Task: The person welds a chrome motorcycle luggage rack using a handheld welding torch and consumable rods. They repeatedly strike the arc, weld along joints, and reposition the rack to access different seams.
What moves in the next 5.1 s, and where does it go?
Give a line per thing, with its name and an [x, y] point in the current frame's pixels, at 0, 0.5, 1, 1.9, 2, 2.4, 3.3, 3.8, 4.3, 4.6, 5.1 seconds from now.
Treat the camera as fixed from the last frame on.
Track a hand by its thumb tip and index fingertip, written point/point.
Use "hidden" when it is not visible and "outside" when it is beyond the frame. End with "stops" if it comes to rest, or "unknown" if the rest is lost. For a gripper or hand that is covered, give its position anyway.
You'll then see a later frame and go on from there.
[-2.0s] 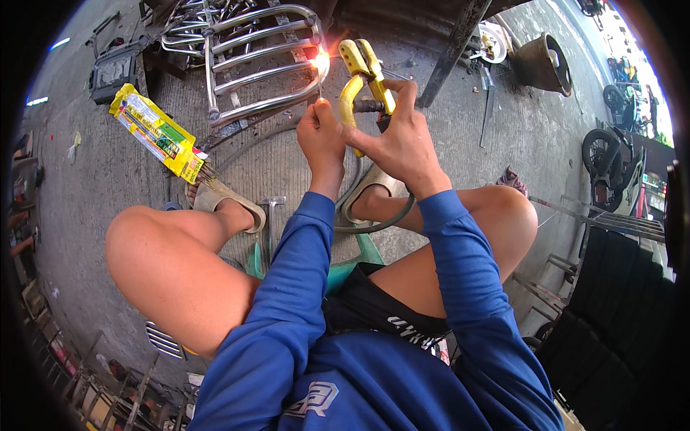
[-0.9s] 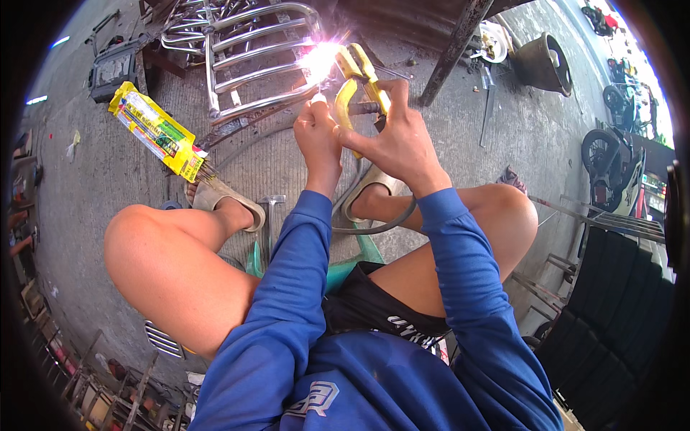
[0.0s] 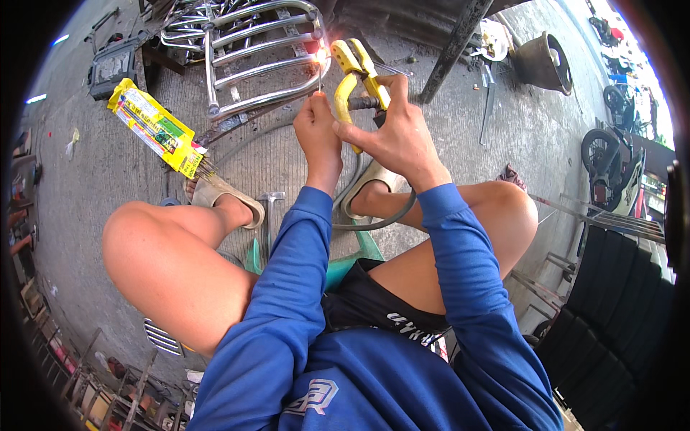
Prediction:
yellow welding electrode holder: [369, 85] [368, 84] [368, 84] [354, 135] [371, 123] [471, 104] [518, 130] [526, 129] [531, 138] [520, 122] [518, 122]
chrome tubular luggage rack: [265, 57] [265, 57] [265, 57] [265, 57] [265, 57] [263, 56] [248, 63] [277, 54] [241, 89] [244, 84] [265, 87]
left hand: [317, 95]/[331, 110] [318, 99]/[332, 105] [290, 85]/[300, 91] [182, 159]/[195, 146] [204, 157]/[219, 145] [255, 64]/[234, 44] [267, 34]/[239, 10] [266, 37]/[247, 24] [228, 68]/[257, 25] [238, 62]/[270, 23] [257, 69]/[277, 22]
right hand: [344, 129]/[383, 87] [339, 125]/[379, 87] [341, 125]/[380, 85] [268, 107]/[353, 20] [293, 83]/[373, 15] [471, 82]/[499, 40] [542, 117]/[549, 70] [551, 109]/[552, 77] [550, 115]/[541, 84] [533, 93]/[544, 67] [529, 95]/[533, 69]

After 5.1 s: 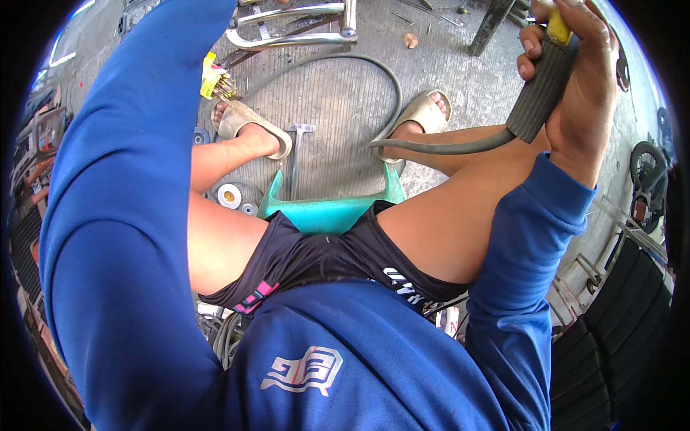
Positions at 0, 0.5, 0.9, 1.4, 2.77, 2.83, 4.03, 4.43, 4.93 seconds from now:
yellow welding electrode holder: [560, 32] [480, 30] outside outside outside outside outside outside outside
chrome tubular luggage rack: [293, 15] [283, 7] stops
left hand: outside outside outside [332, 4]/[325, 9] [339, 7]/[330, 9] [341, 9]/[331, 9] [338, 5]/[333, 6] [341, 4]/[334, 7] [350, 3]/[332, 3]
right hand: outside outside [382, 18]/outside [342, 31]/outside [341, 32]/[398, 3] [344, 34]/[399, 4] [346, 23]/outside [340, 30]/outside [341, 30]/[394, 0]

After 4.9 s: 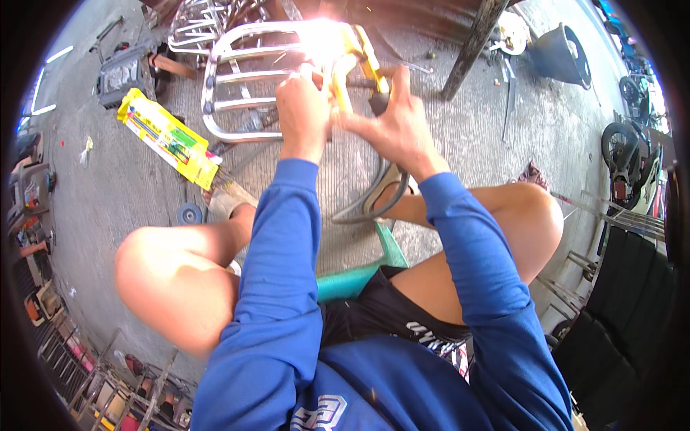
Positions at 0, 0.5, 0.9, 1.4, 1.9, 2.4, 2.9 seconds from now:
left hand: [336, 77]/[317, 77] [330, 82]/[318, 85] [328, 80]/[319, 84] [329, 77]/[320, 79] [331, 80]/[322, 79] [323, 82]/[317, 74] [329, 80]/[319, 83]

